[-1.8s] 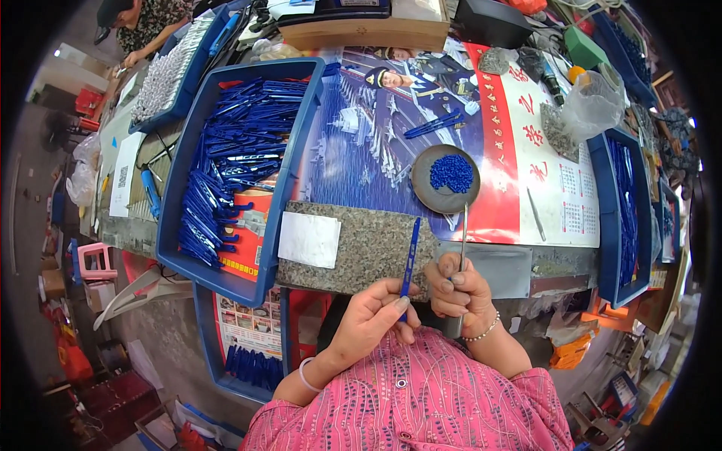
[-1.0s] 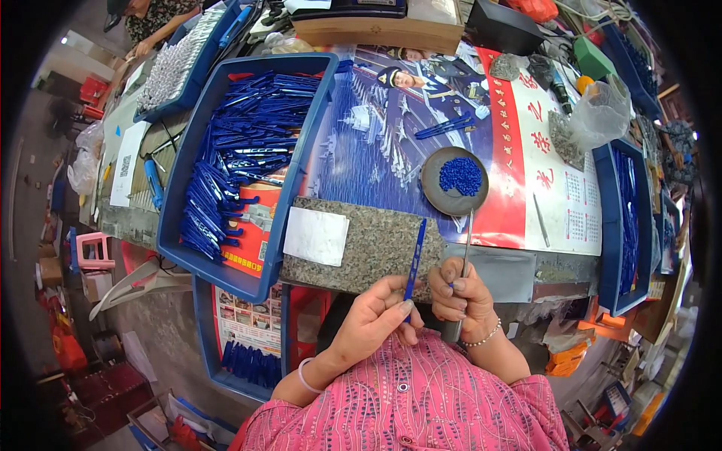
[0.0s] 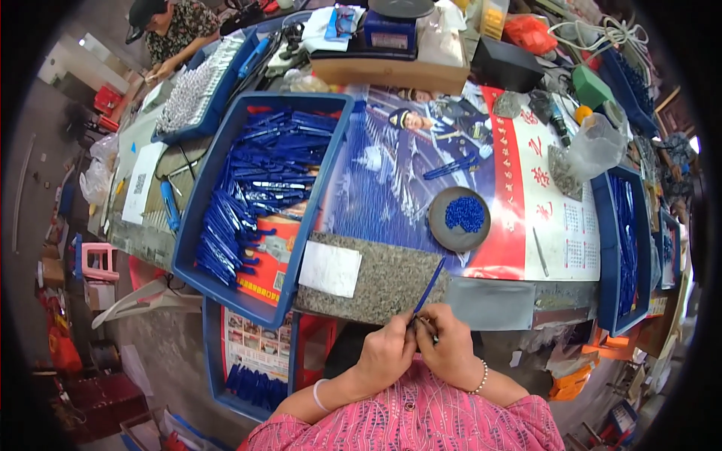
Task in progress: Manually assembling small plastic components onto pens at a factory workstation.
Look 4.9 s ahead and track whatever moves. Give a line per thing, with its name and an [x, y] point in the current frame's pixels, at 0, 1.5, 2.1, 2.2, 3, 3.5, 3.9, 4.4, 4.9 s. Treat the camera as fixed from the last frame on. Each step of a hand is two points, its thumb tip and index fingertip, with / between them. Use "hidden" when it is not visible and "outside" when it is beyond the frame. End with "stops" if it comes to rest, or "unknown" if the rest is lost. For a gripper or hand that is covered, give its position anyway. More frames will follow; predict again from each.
blue plastic pen piece with hooked end: [424, 295] [434, 309] [432, 314] [430, 315] [402, 307] [407, 305] [403, 306] [415, 318] [416, 313]
dark-handled screwdriver: [432, 333] [459, 308] [460, 305] [457, 307] [437, 329] [458, 361] [436, 327] [436, 318] [460, 327]
left hand: [412, 329]/[411, 311] [417, 341]/[417, 323] [423, 338]/[418, 328] [422, 335]/[416, 327] [396, 334]/[409, 336] [399, 332]/[411, 339] [398, 332]/[408, 340] [399, 351]/[411, 359] [406, 338]/[416, 341]
right hand: [418, 326]/[425, 314] [431, 315]/[430, 309] [435, 305]/[433, 302] [432, 307]/[430, 304] [417, 325]/[419, 313] [422, 343]/[429, 337] [417, 319]/[414, 315] [430, 310]/[427, 295] [457, 318]/[444, 321]

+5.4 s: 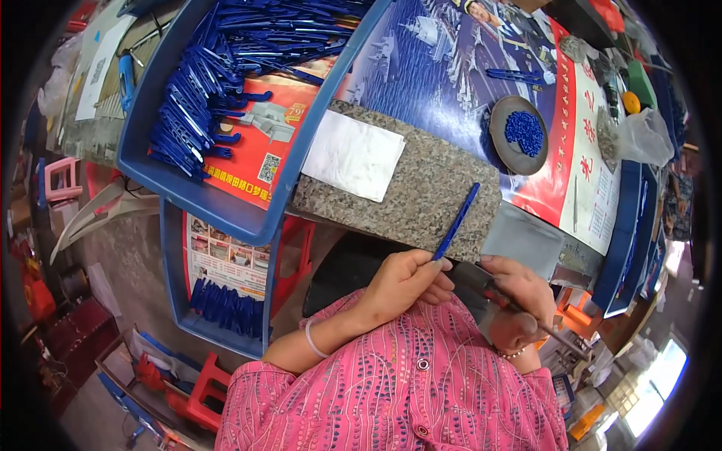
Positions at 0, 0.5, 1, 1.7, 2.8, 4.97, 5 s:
blue plastic pen piece with hooked end: [450, 233] [455, 237] [456, 234] [479, 259] [487, 263] [456, 283] [457, 281]
dark-handled screwdriver: [519, 312] [545, 367] [545, 353] [523, 279] [506, 275] [502, 259] [504, 258]
left hand: [438, 262]/[448, 270] [442, 266]/[450, 279] [442, 264]/[450, 276] [447, 282]/[448, 264] [456, 289]/[464, 275] [466, 261]/[467, 265] [467, 261]/[468, 264]
right hand: [523, 323]/[494, 276] [470, 277]/[467, 263] [499, 317]/[509, 296] [509, 273]/[504, 248] [488, 271]/[481, 247] [473, 268]/[467, 256] [475, 267]/[469, 255]

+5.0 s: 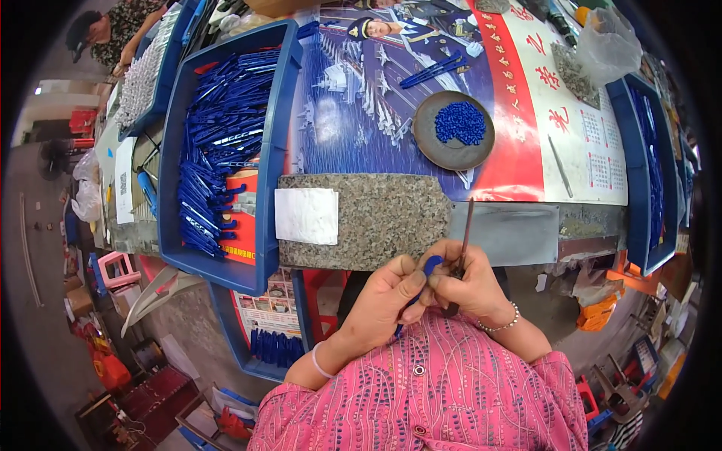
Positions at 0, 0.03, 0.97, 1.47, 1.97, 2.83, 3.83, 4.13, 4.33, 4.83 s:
blue plastic pen piece with hooked end: [414, 295] [415, 294] [416, 285] [416, 286] [412, 289] [409, 294] [416, 279] [413, 285] [414, 291] [412, 297]
left hand: [417, 274]/[423, 277] [418, 274]/[425, 276] [423, 288]/[420, 270] [422, 288]/[420, 268] [420, 289]/[417, 273] [419, 290]/[417, 276] [421, 278]/[422, 265] [424, 282]/[424, 271] stops
right hand: [430, 278]/[422, 268] [432, 277]/[424, 266] [434, 274]/[429, 257] [431, 276]/[424, 258] [437, 262]/[428, 246] [440, 258]/[430, 254] [440, 247]/[433, 245] [442, 246]/[434, 245] [445, 248]/[438, 248] [444, 252]/[438, 252]

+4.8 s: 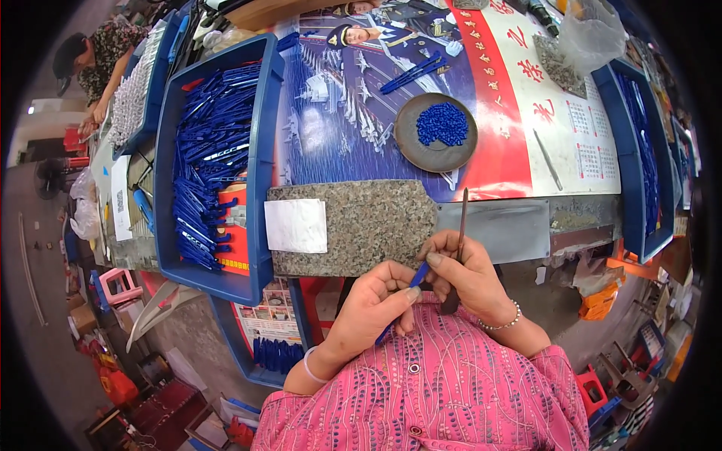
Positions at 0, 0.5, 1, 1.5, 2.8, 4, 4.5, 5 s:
blue plastic pen piece with hooked end: [403, 300] [404, 281] [408, 264] [406, 257] [397, 265] [402, 256] stops
dark-handled screwdriver: [459, 253] [481, 223] [480, 146] stops
thin silver metal pick: [548, 159] [548, 159] [554, 156] [559, 153] [489, 206] [443, 221] [442, 222] [437, 228]
left hand: [415, 290]/[416, 285] [414, 279]/[414, 267] [417, 260]/[415, 246] [413, 259]/[411, 245] [402, 264]/[399, 254] [400, 265]/[398, 257] unknown
right hand: [431, 255]/[426, 254] [459, 231]/[458, 203] [517, 157]/[520, 124] [564, 165]/[564, 136] [476, 226]/[468, 222] [415, 245]/[419, 234] stops

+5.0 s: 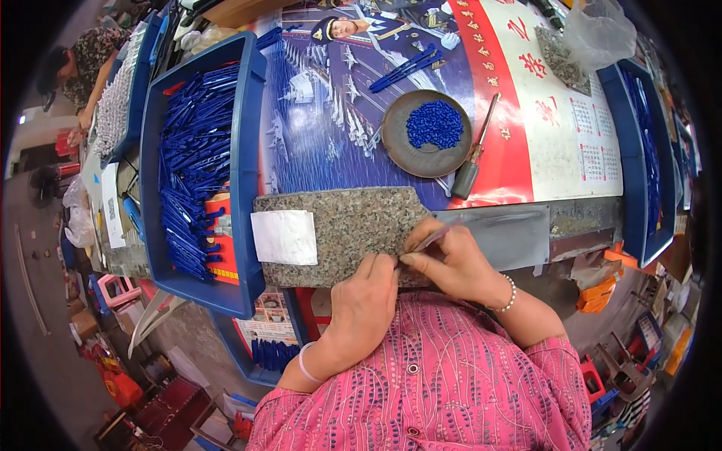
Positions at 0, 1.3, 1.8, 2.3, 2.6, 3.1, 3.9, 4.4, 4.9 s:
blue plastic pen piece with hooked end: [396, 267] [380, 282] [377, 299] [372, 304] [363, 306] [365, 311] [323, 316] [348, 290] [355, 281]
dark-handled screwdriver: [476, 150] [476, 150] [477, 150] [477, 160] [482, 154] [518, 201] [348, 229] [385, 292] [331, 314]
thin silver metal pick: [432, 238] [555, 155] [538, 156] stops
folded white paper: [284, 237] [284, 237] [284, 237] [284, 237] [284, 237] [284, 237] [309, 250] [335, 260] [335, 260]
left hand: [393, 276]/[391, 268] [385, 280]/[385, 270] [384, 288]/[389, 279] [375, 289]/[384, 279] [361, 285]/[380, 284] [365, 292]/[378, 292] [318, 304]/[330, 294] [350, 293]/[362, 288] [355, 288]/[367, 298]
right hand: [407, 261]/[412, 250] [542, 171]/[546, 152] [486, 156]/[496, 132] [486, 156]/[497, 133] [486, 160]/[497, 135] [511, 208]/[512, 173] [364, 249]/[355, 243] [384, 274]/[380, 274] [338, 302]/[321, 286]

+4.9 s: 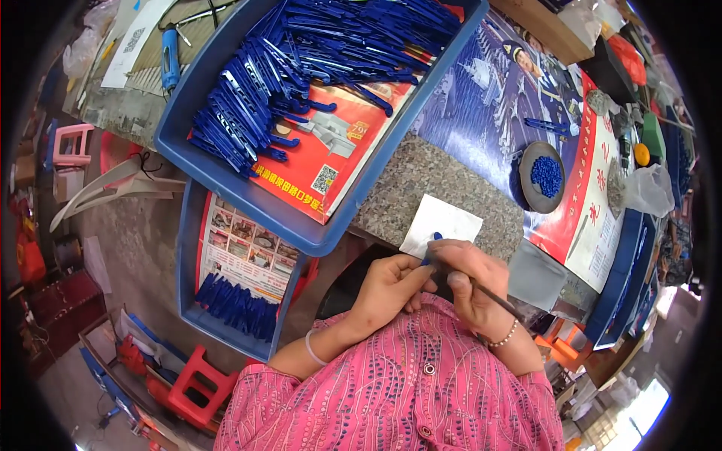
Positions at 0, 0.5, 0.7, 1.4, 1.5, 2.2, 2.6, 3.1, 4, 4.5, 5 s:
blue plastic pen piece with hooked end: [426, 260] [426, 261] [429, 261] [418, 266] [421, 276] [473, 314] [477, 316] [478, 310] [482, 301] [472, 291] [473, 300]
dark-handled screwdriver: [474, 284] [523, 324] [474, 289] [514, 280] [513, 279] [503, 282] [505, 276] [506, 273] [499, 281] [481, 259] [493, 272]
left hand: [426, 267]/[429, 282] [427, 269]/[429, 283] [427, 271]/[429, 285] [419, 273]/[427, 277] [420, 278]/[429, 280] [477, 315]/[480, 302] [483, 308]/[485, 301] [484, 303]/[485, 292] [484, 305]/[492, 286] [471, 297]/[475, 279] [473, 301]/[475, 287]
right hand: [453, 275]/[443, 252] [454, 267]/[441, 247] [444, 266]/[435, 248] [507, 270]/[487, 262] [505, 273]/[488, 264] [508, 286]/[496, 285] [513, 281]/[501, 282] [514, 275]/[500, 276] [498, 297]/[504, 265] [491, 284]/[498, 260] [506, 274]/[496, 270]

